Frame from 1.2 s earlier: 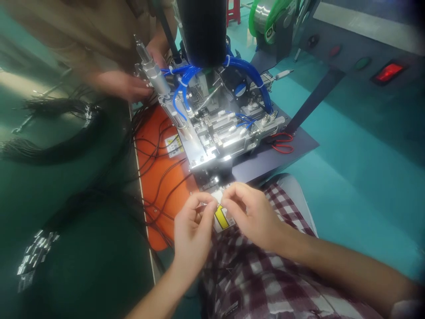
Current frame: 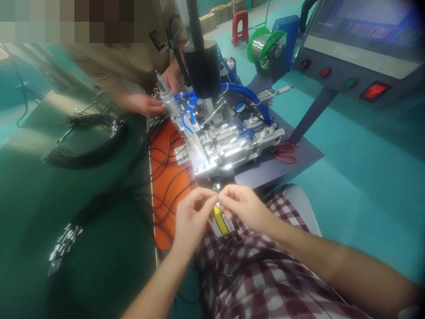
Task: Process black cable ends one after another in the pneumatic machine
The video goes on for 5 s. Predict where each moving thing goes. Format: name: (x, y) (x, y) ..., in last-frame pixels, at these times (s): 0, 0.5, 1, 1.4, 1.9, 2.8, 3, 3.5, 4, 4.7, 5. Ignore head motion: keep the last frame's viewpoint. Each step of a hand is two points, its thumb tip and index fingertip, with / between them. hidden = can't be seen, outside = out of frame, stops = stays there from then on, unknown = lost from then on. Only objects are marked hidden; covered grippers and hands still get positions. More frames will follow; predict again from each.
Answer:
black cable: (207, 200) (209, 206) (208, 209) (207, 208) (206, 207) (203, 201) (203, 203) (209, 206) (205, 217) (205, 213) (207, 209)
left hand: (218, 195)/(216, 199) (217, 196)/(214, 204) (212, 197)/(210, 208) (217, 206)/(216, 206) (216, 205)/(214, 207) (213, 199)/(213, 204) (210, 201)/(213, 205) (213, 201)/(215, 214) (203, 200)/(205, 210) (216, 213)/(218, 206) (218, 212)/(217, 212)
right hand: (214, 198)/(222, 207) (218, 201)/(224, 208) (218, 204)/(223, 211) (219, 207)/(221, 213) (215, 207)/(220, 211) (216, 199)/(212, 202) (216, 197)/(217, 204) (217, 202)/(219, 211) (219, 206)/(223, 214) (218, 213)/(223, 222) (218, 212)/(223, 220)

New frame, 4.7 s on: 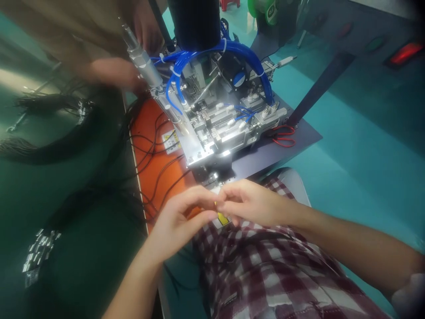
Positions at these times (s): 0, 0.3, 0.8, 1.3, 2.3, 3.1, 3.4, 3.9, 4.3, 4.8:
black cable: (203, 210) (205, 205) (209, 193) (209, 216) (204, 194) (208, 188) (209, 184) (207, 185) (207, 184) (206, 181)
left hand: (216, 209)/(219, 200) (218, 207)/(218, 207) (211, 196)/(210, 188) (199, 207)/(210, 205) (211, 192)/(212, 179) (209, 193)/(213, 184) (208, 190)/(210, 182) (208, 191)/(210, 183) (207, 190)/(208, 182) (200, 187)/(206, 182)
right hand: (219, 208)/(225, 219) (219, 207)/(225, 216) (221, 193)/(225, 200) (224, 207)/(229, 215) (213, 183)/(218, 188) (214, 179)/(217, 187) (220, 173)/(219, 179) (215, 180)/(216, 182) (214, 180)/(217, 185) (218, 173)/(221, 179)

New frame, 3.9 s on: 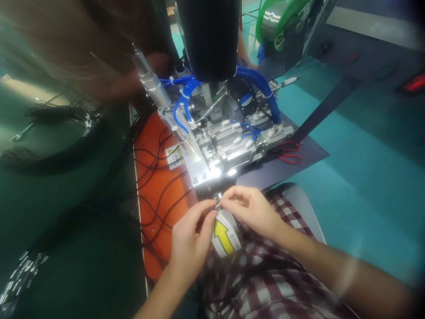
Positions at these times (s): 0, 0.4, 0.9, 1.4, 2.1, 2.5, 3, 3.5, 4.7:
left hand: (213, 215)/(215, 205) (212, 214)/(213, 204) (204, 210)/(211, 204) (200, 209)/(210, 204) stops
right hand: (221, 203)/(222, 205) (220, 204)/(224, 209) (224, 194)/(227, 200) stops

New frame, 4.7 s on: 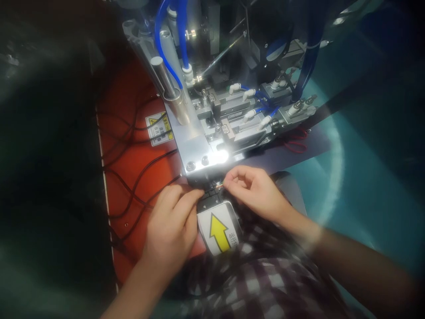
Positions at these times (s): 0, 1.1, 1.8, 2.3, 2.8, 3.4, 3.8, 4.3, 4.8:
left hand: (193, 201)/(202, 194) (192, 201)/(203, 194) (193, 202)/(204, 195) (193, 202)/(204, 195) (192, 202)/(205, 196) (192, 202)/(205, 196) (193, 202)/(204, 194) (192, 201)/(203, 195) (195, 202)/(210, 191)
right hand: (225, 186)/(227, 189) (225, 183)/(226, 185) (223, 184)/(225, 188) (222, 181)/(222, 183) (224, 183)/(224, 188) (224, 183)/(225, 190) (227, 181)/(224, 183) (223, 182)/(223, 188) (227, 177)/(227, 185)

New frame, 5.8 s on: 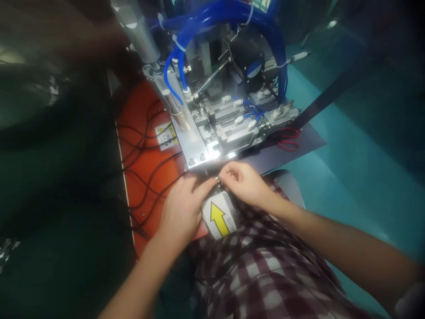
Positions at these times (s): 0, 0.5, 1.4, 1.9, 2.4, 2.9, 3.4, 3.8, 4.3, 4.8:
black cable: (207, 188) (207, 186) (181, 198) stops
left hand: (201, 192)/(214, 181) (196, 193)/(211, 188) (161, 210)/(177, 202) stops
right hand: (220, 177)/(222, 180) (218, 177)/(223, 184) (219, 177)/(224, 185) (220, 176)/(224, 184) (235, 186)/(217, 181) (234, 186)/(226, 191) (221, 178)/(222, 183) (220, 178)/(223, 184) (215, 181)/(218, 181) (218, 179)/(219, 180)

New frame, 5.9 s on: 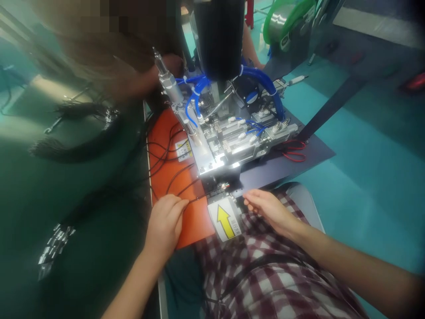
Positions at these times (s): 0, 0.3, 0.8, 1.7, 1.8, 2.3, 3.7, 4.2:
black cable: (191, 200) (190, 201) (190, 204) (184, 192) (184, 193) (185, 191) (187, 190) (170, 204)
black cable: hidden hidden hidden hidden hidden hidden (181, 285) (212, 262)
left hand: (180, 209)/(189, 204) (176, 220)/(187, 205) (178, 222)/(189, 205) (180, 208)/(186, 191) (181, 208)/(186, 191) (181, 208)/(186, 189) (178, 200)/(186, 188) (212, 274)/(212, 272)
right hand: (244, 195)/(247, 204) (251, 209)/(254, 218) (262, 224)/(267, 233) (257, 232)/(263, 239) (257, 234)/(263, 240) (258, 237)/(261, 241) (227, 306)/(231, 313) (227, 258)/(227, 276)

